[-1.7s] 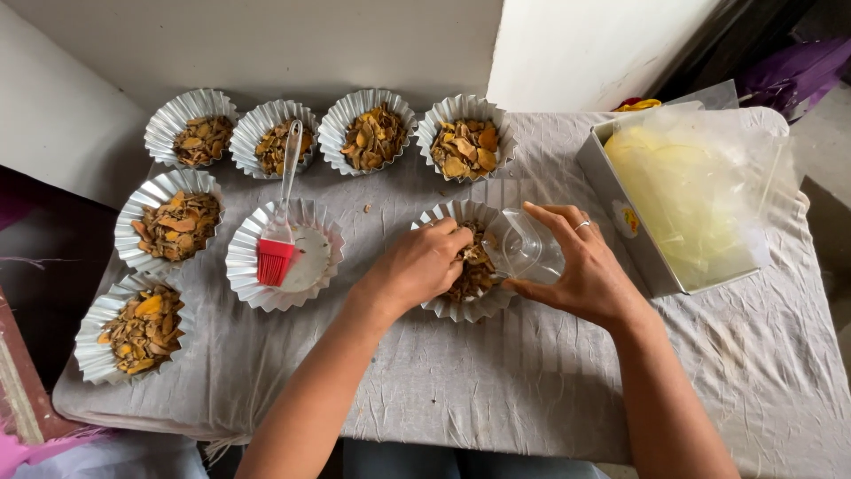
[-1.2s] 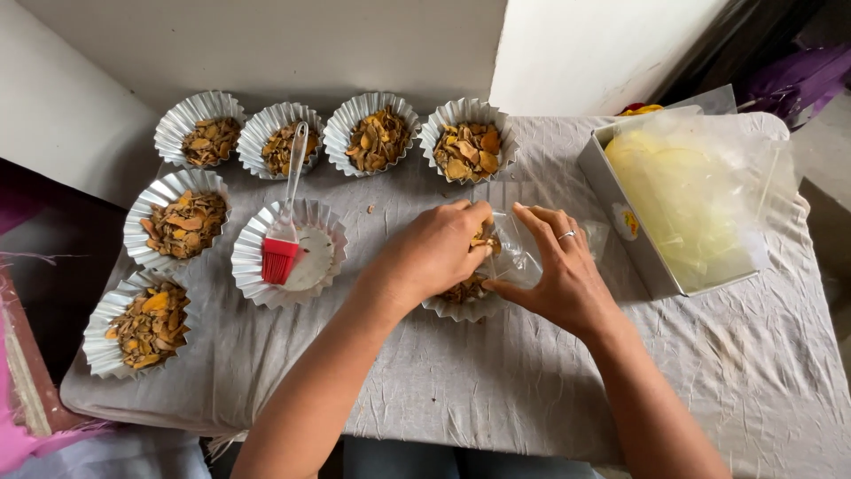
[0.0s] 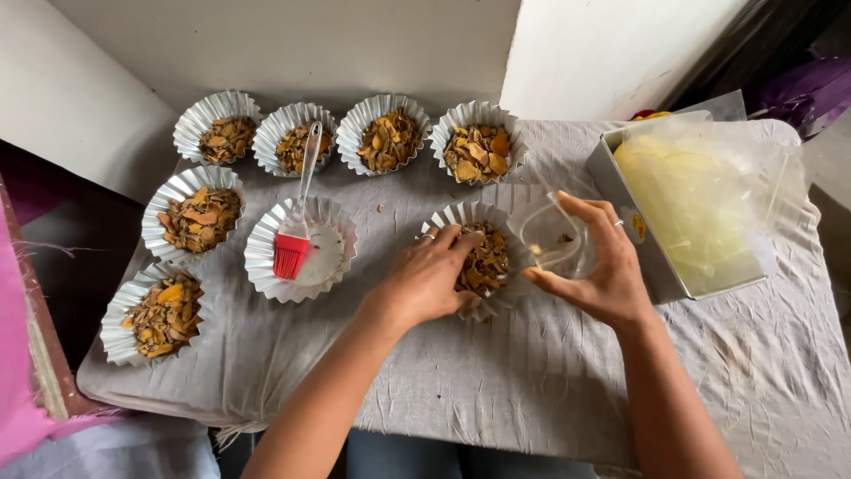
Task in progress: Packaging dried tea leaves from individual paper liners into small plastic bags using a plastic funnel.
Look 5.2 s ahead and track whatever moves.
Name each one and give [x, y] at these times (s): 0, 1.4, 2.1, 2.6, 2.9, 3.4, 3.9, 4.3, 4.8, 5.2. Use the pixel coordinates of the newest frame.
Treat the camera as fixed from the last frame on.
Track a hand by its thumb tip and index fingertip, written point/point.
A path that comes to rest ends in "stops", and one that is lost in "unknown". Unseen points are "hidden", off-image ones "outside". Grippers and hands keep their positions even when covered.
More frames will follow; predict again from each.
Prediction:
small clear zip bag: [556, 239] [522, 257] [527, 255] [526, 251] [548, 243] [554, 242] [533, 256] [525, 254] stops
portion of dried brown and orange leaves: [484, 259] [483, 246] [492, 253] [501, 255] [478, 261] [478, 261] [477, 259] [470, 251] [486, 233] [517, 245]
left hand: [468, 302]/[474, 242] [486, 262]/[489, 225] [485, 247]/[504, 222] [486, 247]/[509, 229] [468, 257]/[475, 236] [471, 295]/[473, 243] [457, 269]/[470, 255] [475, 270]/[469, 260] [492, 253]/[475, 253] [499, 216]/[517, 211]
right hand: [523, 281]/[560, 197] [495, 293]/[521, 211] [496, 290]/[524, 214] [501, 294]/[536, 207] [516, 293]/[564, 195] [526, 281]/[566, 199] [516, 297]/[541, 217] [500, 293]/[523, 212] [488, 286]/[526, 211] [491, 283]/[547, 206]

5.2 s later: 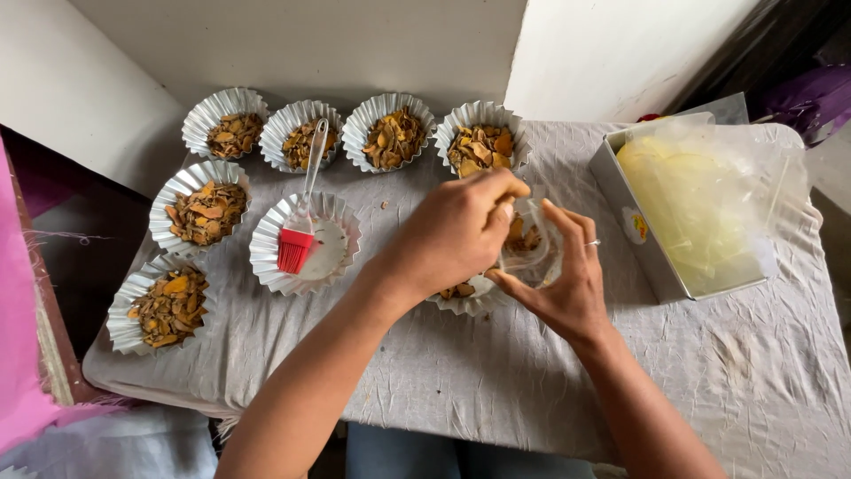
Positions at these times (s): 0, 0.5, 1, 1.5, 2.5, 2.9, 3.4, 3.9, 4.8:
small clear zip bag: [529, 245] [565, 235] [554, 232] [535, 243] [537, 241] [534, 240] [530, 245] [489, 202] [549, 239]
portion of dried brown and orange leaves: [519, 237] [483, 255] [483, 255] [478, 262] [513, 229] [513, 240] [524, 251] [492, 206] [540, 234]
left hand: [501, 209]/[519, 204] [440, 277]/[453, 251] [463, 284]/[476, 247] [462, 262]/[473, 242] [512, 231]/[524, 213] [534, 270]/[516, 229] [516, 259]/[521, 242] [454, 226]/[458, 202] [537, 268]/[547, 239]
right hand: [493, 277]/[550, 201] [525, 269]/[594, 193] [525, 266]/[572, 194] [515, 279]/[543, 203] [500, 272]/[545, 199] [505, 264]/[552, 197] [499, 272]/[552, 197] [559, 219]/[556, 202] [503, 280]/[578, 181]

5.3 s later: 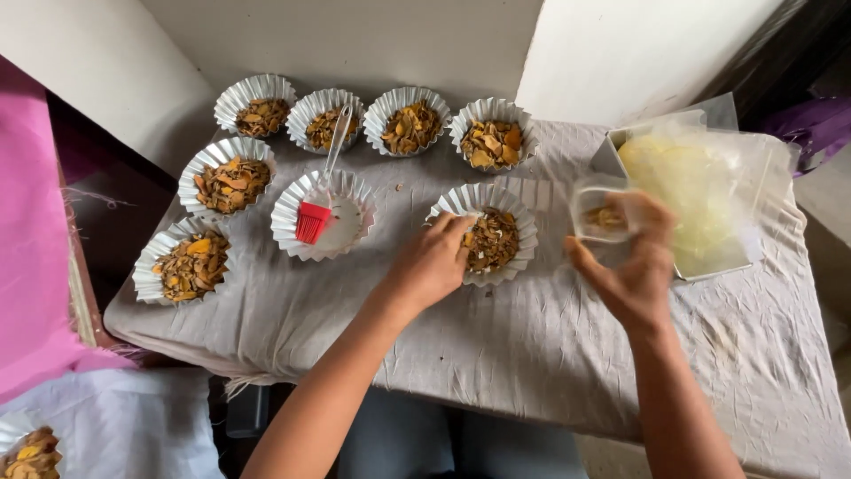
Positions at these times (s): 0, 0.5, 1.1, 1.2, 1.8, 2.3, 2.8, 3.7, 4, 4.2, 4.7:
small clear zip bag: [602, 213] [583, 211] [578, 218] [577, 215] [554, 229] [534, 239] [529, 240] [557, 215] [594, 215] [596, 210] [589, 211]
portion of dried brown and orange leaves: [602, 217] [582, 231] [592, 245] [593, 244] [573, 244] [546, 254] [539, 254] [561, 229] [589, 217] stops
left hand: [469, 253]/[476, 222] [514, 254]/[509, 215] [480, 283]/[475, 239] [479, 286]/[475, 242] [481, 268]/[486, 241] [478, 252]/[483, 241] [503, 232]/[513, 207] [546, 219]/[549, 204] [507, 236]/[509, 230] [498, 262]/[502, 249] [467, 256]/[472, 245]
right hand: [569, 244]/[632, 200] [558, 244]/[617, 172] [570, 254]/[587, 180] [568, 250]/[589, 173] [542, 261]/[563, 187] [521, 278]/[549, 182] [517, 275]/[533, 188] [521, 251]/[577, 173] [549, 230]/[614, 173] [559, 228]/[625, 173] [557, 234]/[622, 169]

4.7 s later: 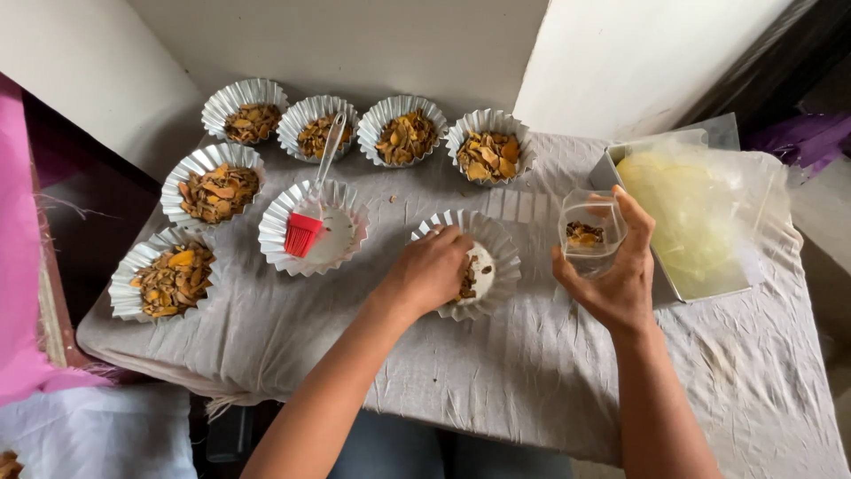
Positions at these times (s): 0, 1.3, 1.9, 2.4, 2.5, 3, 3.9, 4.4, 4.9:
small clear zip bag: [589, 232] [532, 249] [538, 246] [557, 241] [556, 240] [557, 238] [557, 242] [555, 242] [550, 247]
portion of dried brown and orange leaves: [584, 236] [531, 253] [536, 245] [549, 239] [548, 237] [549, 237] [551, 241] [547, 242] [542, 246]
left hand: [462, 272]/[468, 260] [490, 221]/[501, 206] [519, 228]/[551, 207] [453, 293]/[466, 271] [461, 285]/[477, 267] [481, 288]/[485, 285] [458, 272]/[468, 259] [480, 274]/[482, 268] [474, 275]/[475, 281]
right hand: [556, 254]/[625, 191] [508, 281]/[546, 200] [506, 272]/[555, 196] [524, 264]/[591, 189] [523, 265]/[589, 190] [526, 262]/[590, 188] [525, 269]/[586, 190] [524, 272]/[581, 193] [528, 281]/[571, 197]

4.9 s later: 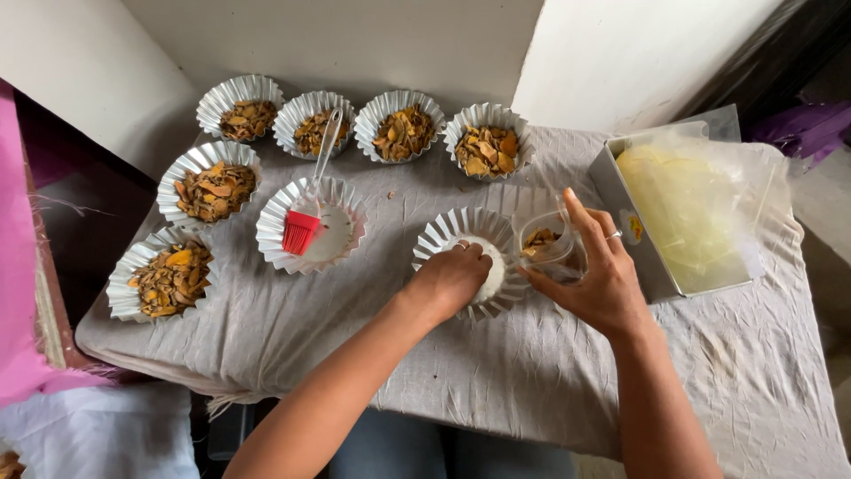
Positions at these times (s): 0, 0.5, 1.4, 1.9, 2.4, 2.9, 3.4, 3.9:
left hand: [472, 273]/[473, 279] [495, 233]/[500, 227] [457, 290]/[464, 262] [476, 279]/[480, 274] [465, 264]/[463, 263] [518, 227]/[529, 223] [471, 270]/[478, 266] [462, 270]/[478, 262]

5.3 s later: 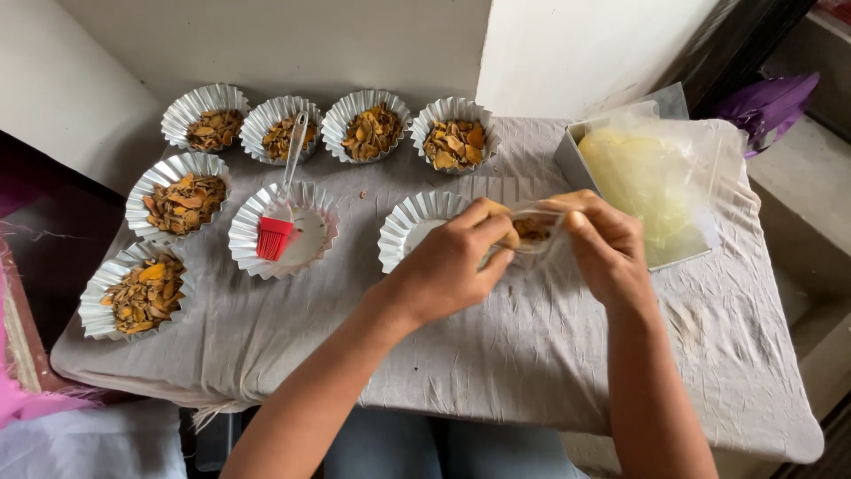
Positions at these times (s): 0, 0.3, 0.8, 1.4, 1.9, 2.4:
small clear zip bag: [535, 232] [559, 271] [553, 301] [544, 330] [524, 374] [528, 385]
portion of dried brown and orange leaves: [531, 230] [558, 266] [549, 300] [540, 338] [518, 385] [521, 401]
left hand: [510, 257]/[516, 248] [534, 280]/[533, 269] [529, 326]/[525, 315] [546, 331]/[542, 305] [525, 336]/[518, 344] [501, 400]/[500, 345]
right hand: [565, 220]/[542, 204] [611, 257]/[590, 232] [595, 288]/[574, 265] [559, 320]/[556, 317] [552, 335]/[539, 339] [563, 376]/[530, 349]

